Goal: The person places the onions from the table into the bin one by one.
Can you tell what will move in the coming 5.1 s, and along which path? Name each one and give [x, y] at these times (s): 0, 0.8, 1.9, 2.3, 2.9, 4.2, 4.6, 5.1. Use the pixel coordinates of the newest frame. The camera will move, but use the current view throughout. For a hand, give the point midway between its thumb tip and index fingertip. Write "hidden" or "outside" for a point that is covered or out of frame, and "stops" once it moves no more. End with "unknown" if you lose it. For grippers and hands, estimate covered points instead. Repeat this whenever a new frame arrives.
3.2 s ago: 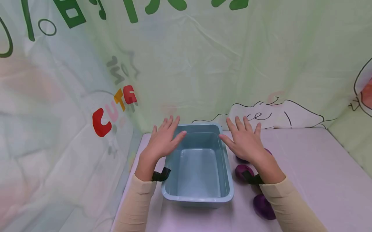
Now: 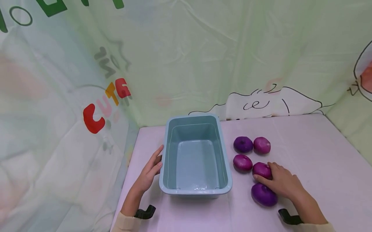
magenta onion: [262, 171] [265, 170] [253, 133] [218, 114] [178, 121] [179, 132] [179, 133] [188, 148]
right hand: [270, 169] [274, 169] [261, 133] [226, 114] [186, 121] [186, 130] stops

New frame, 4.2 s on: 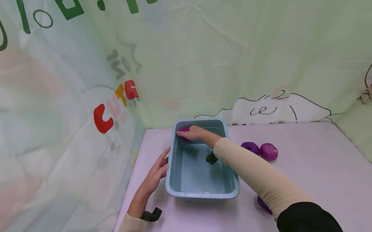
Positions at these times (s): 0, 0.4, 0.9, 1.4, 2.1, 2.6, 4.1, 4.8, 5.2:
magenta onion: [185, 135] [185, 136] [194, 151] stops
round pinkish-purple onion: [269, 152] [269, 152] [269, 152] [269, 152] [269, 152] [269, 152] [269, 150] [274, 149] [272, 140]
right hand: [192, 133] [192, 135] [193, 134] [195, 130] [220, 115] [258, 119] [277, 152] [283, 151] [281, 142]

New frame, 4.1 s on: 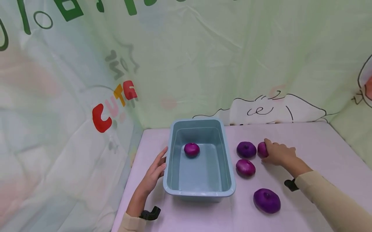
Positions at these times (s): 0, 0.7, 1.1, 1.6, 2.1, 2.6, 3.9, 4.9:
round pinkish-purple onion: [264, 150] [270, 148] [268, 139] [250, 131] [228, 119] [207, 117] [182, 133] [182, 133]
right hand: [273, 151] [279, 150] [276, 141] [257, 132] [235, 121] [214, 118] [190, 134] [190, 132]

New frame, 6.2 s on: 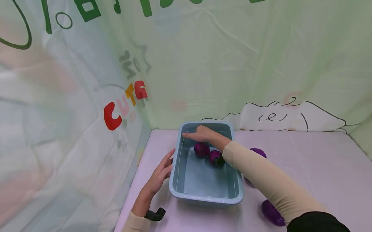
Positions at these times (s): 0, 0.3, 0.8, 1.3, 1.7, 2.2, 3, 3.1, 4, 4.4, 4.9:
dark purple onion with pale underside: [257, 154] [257, 154] [257, 154] [257, 154] [257, 154] [257, 154] [257, 154] [257, 154] [256, 148] [260, 142] [256, 123]
right hand: [200, 132] [200, 131] [205, 125] [224, 123] [240, 131] [261, 146] [269, 157] [267, 156] [265, 149] [268, 143] [264, 125]

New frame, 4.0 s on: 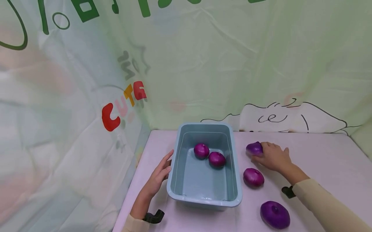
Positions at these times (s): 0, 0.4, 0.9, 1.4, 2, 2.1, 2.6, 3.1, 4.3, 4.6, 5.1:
dark purple onion with pale underside: [255, 150] [259, 144] [254, 125] [235, 112] [203, 114] [199, 116] [189, 132] [189, 139] [193, 190] stops
right hand: [265, 151] [268, 144] [263, 126] [242, 113] [210, 116] [206, 119] [197, 133] [197, 139] [199, 143] [199, 141] [201, 128]

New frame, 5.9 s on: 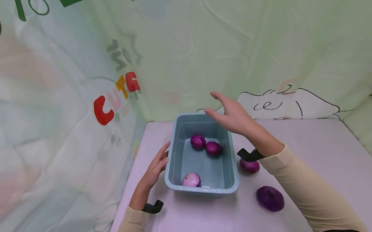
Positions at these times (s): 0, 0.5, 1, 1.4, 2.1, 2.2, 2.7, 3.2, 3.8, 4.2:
magenta onion: [249, 164] [249, 164] [249, 164] [249, 164] [249, 164] [249, 164] [248, 164] [249, 163] [250, 160] [254, 149]
right hand: [217, 101] [230, 110] [246, 122] [252, 141] [259, 165] [259, 165] [255, 165] [256, 166] [257, 165] [259, 153]

